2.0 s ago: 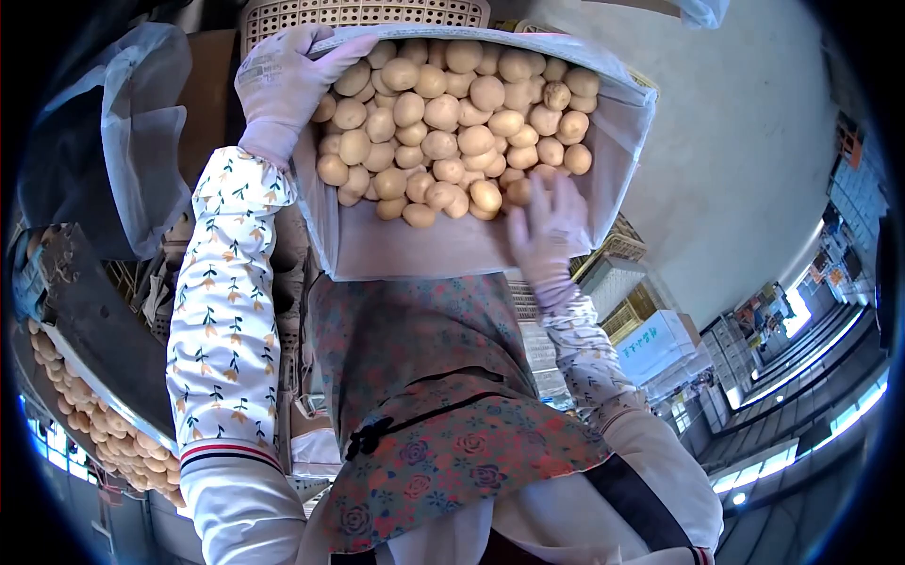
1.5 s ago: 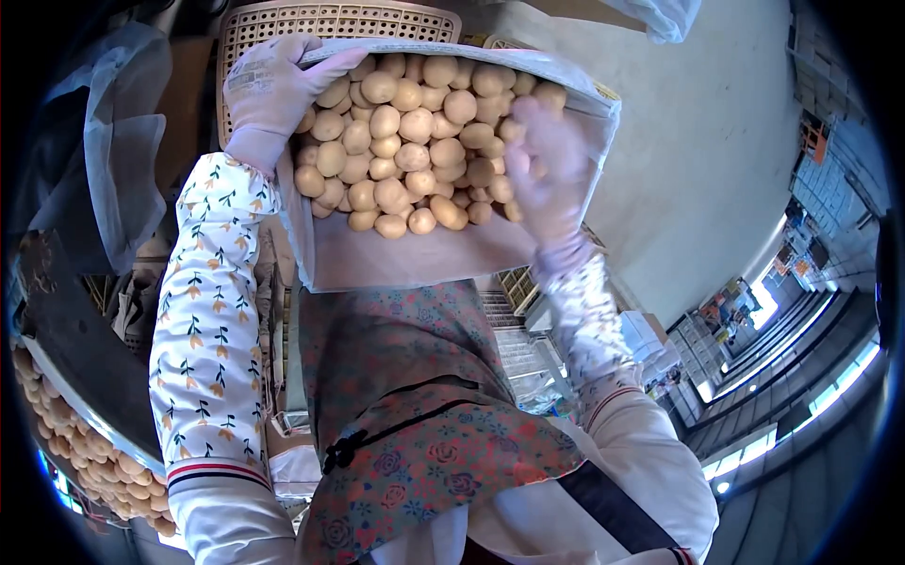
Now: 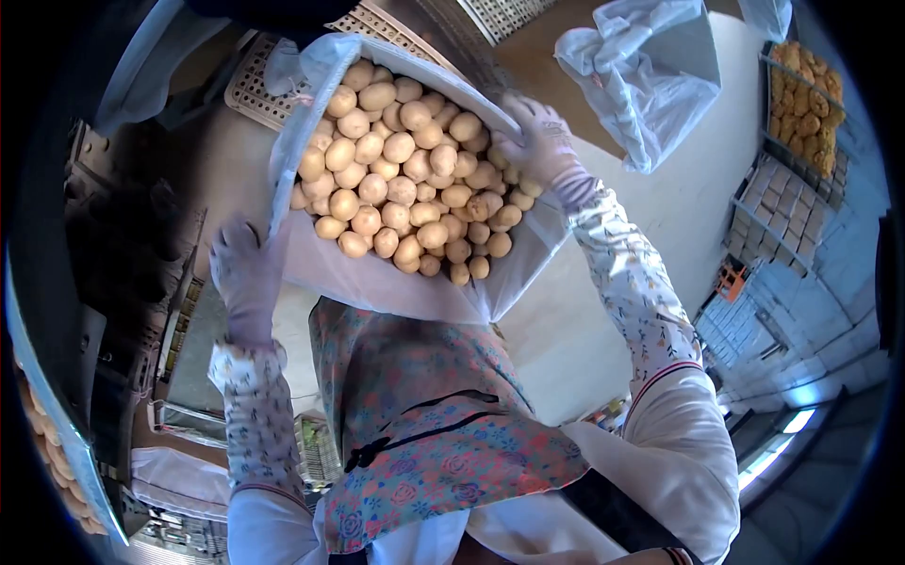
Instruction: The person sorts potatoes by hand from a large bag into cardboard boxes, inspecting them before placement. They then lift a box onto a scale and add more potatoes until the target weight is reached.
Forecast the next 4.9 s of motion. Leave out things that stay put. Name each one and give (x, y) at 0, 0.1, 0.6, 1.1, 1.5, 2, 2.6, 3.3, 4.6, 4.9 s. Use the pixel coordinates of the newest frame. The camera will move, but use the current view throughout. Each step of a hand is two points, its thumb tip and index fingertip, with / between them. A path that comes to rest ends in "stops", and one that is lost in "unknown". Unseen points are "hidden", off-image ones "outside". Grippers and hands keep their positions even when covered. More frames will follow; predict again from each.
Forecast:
plastic-lined cardboard box of potatoes: (417, 184) (411, 179) (407, 185) (434, 201) (411, 189) (411, 178) (410, 190) stops
round potato: hidden hidden hidden hidden hidden hidden hidden hidden (406, 221) (447, 243)
left hand: (280, 229)/(242, 206) (284, 248)/(257, 246) (275, 245)/(272, 252) (304, 268)/(302, 258) (296, 191)/(273, 190) (293, 183)/(277, 194) (293, 183)/(274, 191) stops
right hand: (496, 126)/(504, 89) (442, 99)/(440, 31) (365, 52)/(371, 42) (420, 88)/(432, 77) (361, 56)/(385, 39) (302, 202)/(303, 178) (423, 254)/(418, 233) (388, 261)/(379, 247) (430, 243)/(413, 219) (439, 268)/(432, 236)

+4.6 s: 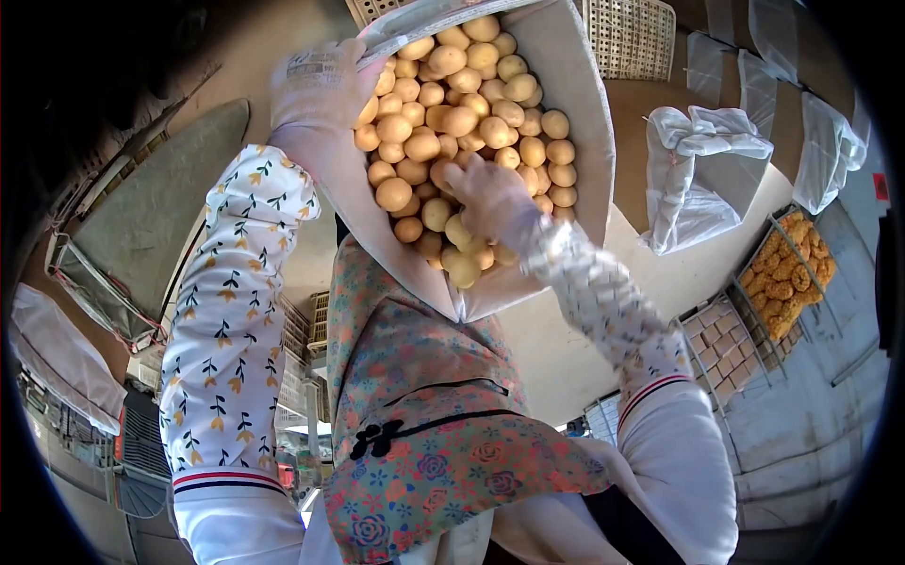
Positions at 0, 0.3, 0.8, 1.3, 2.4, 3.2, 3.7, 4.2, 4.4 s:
plastic-lined cardboard box of potatoes: (464, 153) (467, 153) (467, 158) (468, 150) (473, 138) (484, 165) stops
round potato: (450, 175) (502, 216) (512, 223) (487, 246) (459, 234) (462, 464) outside outside (385, 529)
left hand: (383, 59)/(350, 56) (386, 55)/(353, 52) (385, 58)/(348, 54) (379, 58)/(343, 54) (378, 61)/(348, 59) (479, 473)/(491, 426) outside outside (396, 526)/(419, 485)
right hand: (463, 210)/(458, 178) (483, 237)/(486, 201) (480, 253)/(504, 189) (461, 255)/(461, 235) (456, 269)/(445, 197) (449, 472)/(509, 454) outside outside (366, 560)/(435, 547)

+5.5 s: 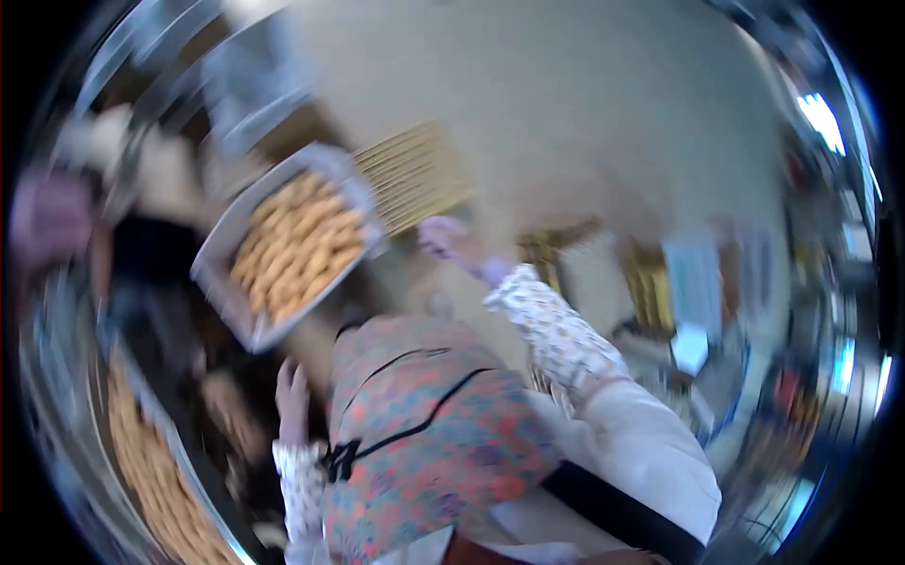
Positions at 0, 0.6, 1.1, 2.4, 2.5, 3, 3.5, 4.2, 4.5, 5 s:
plastic-lined cardboard box of potatoes: (293, 246) (293, 246) (290, 257) (283, 261) (282, 259) (280, 257) stops
round potato: hidden hidden hidden hidden hidden (249, 273) (249, 252) (255, 291) hidden hidden
left hand: (301, 367)/(295, 358) (230, 325)/(211, 322) (214, 257)/(207, 259) stops
right hand: (424, 230)/(419, 229) (284, 250)/(278, 230) (257, 299)/(252, 291) (267, 263)/(262, 257) (268, 261)/(265, 259) (249, 272)/(243, 267) (249, 263)/(246, 247) (260, 317)/(262, 290) (284, 225)/(284, 210) (244, 317)/(237, 294)

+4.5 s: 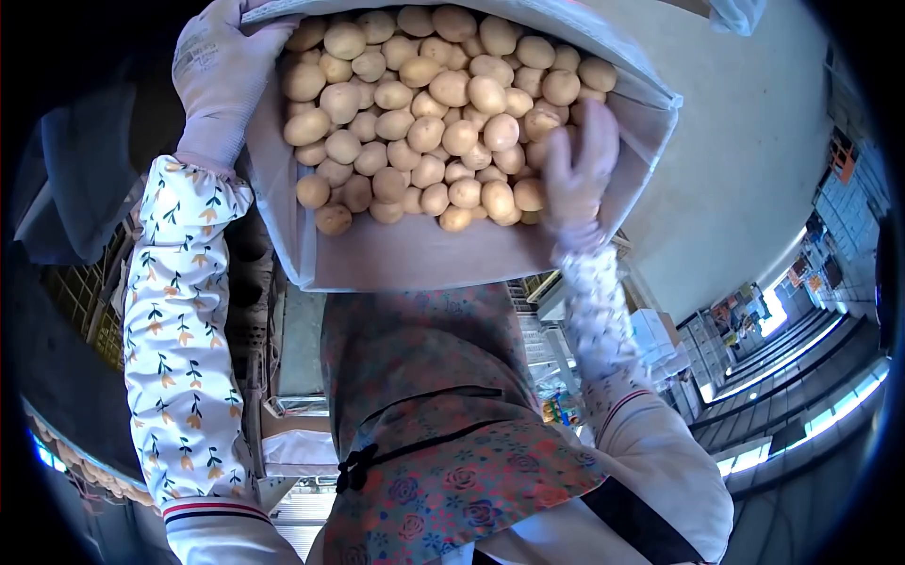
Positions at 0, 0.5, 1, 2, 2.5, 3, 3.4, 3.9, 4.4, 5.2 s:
plastic-lined cardboard box of potatoes: (450, 138) (457, 137) (464, 133) (448, 132) (462, 83) (450, 102) (456, 109) (434, 173) (444, 127) (444, 119)
left hand: (280, 22)/(262, 1) (289, 14)/(265, 0) (288, 13)/outside (308, 177)/(252, 139) (250, 228)/(273, 240) (299, 246)/(298, 246) (247, 4)/(210, 24) (233, 157)/(220, 159) (324, 9)/(266, 20) outside/(269, 0)
right hand: (542, 135)/(566, 112) (302, 223)/(307, 163) (339, 186)/(360, 128) (571, 242)/(556, 236) (629, 214)/(610, 226) (583, 231)/(574, 242) (638, 51)/(659, 49) (630, 100)/(644, 102) (631, 47)/(642, 55) (363, 34)/(399, 27)

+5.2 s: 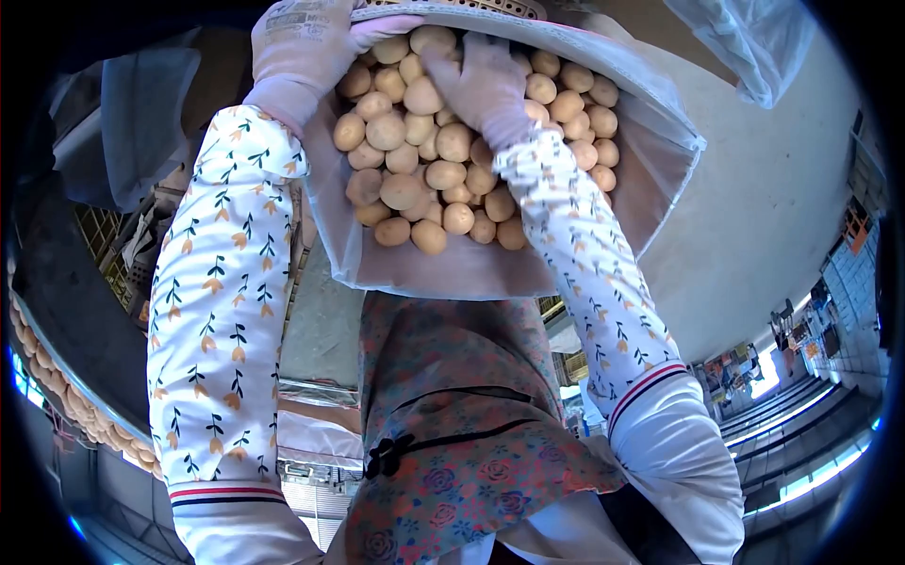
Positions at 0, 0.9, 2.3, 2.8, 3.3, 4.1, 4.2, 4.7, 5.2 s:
left hand: (394, 23)/(349, 12) (404, 26)/(343, 23) (367, 23)/(347, 9) (387, 29)/(347, 13) (364, 25)/(347, 9) (383, 24)/(346, 11) (379, 23)/(346, 10) (395, 27)/(347, 14) (386, 24)/(349, 9)
right hand: (426, 62)/(458, 60) (399, 125)/(396, 102) (461, 250)/(478, 189) (383, 197)/(400, 130) (478, 61)/(489, 44) (491, 250)/(497, 211) (484, 207)/(488, 181) (468, 165)/(483, 157) (559, 207)/(555, 133)

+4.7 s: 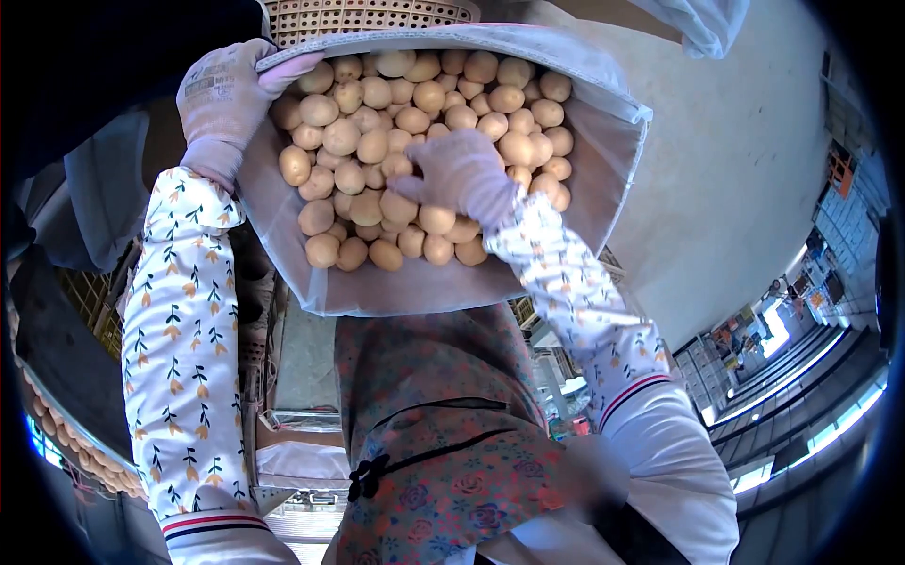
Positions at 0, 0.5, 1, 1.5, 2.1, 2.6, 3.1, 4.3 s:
speckled oval potato: hidden hidden hidden (501, 168) (508, 205) (504, 222) (505, 241) hidden
left hand: (305, 62)/(263, 58) (297, 60)/(265, 53) (285, 60)/(260, 52) (291, 59)/(261, 54) (288, 60)/(261, 52) (285, 64)/(260, 52) (289, 60)/(261, 53) (271, 63)/(255, 49)
right hand: (404, 180)/(422, 168) (487, 207)/(474, 131) (484, 218)/(486, 184) (501, 171)/(496, 166) (505, 241)/(492, 168) (500, 256)/(488, 177) (544, 199)/(470, 223) (433, 268)/(467, 209)

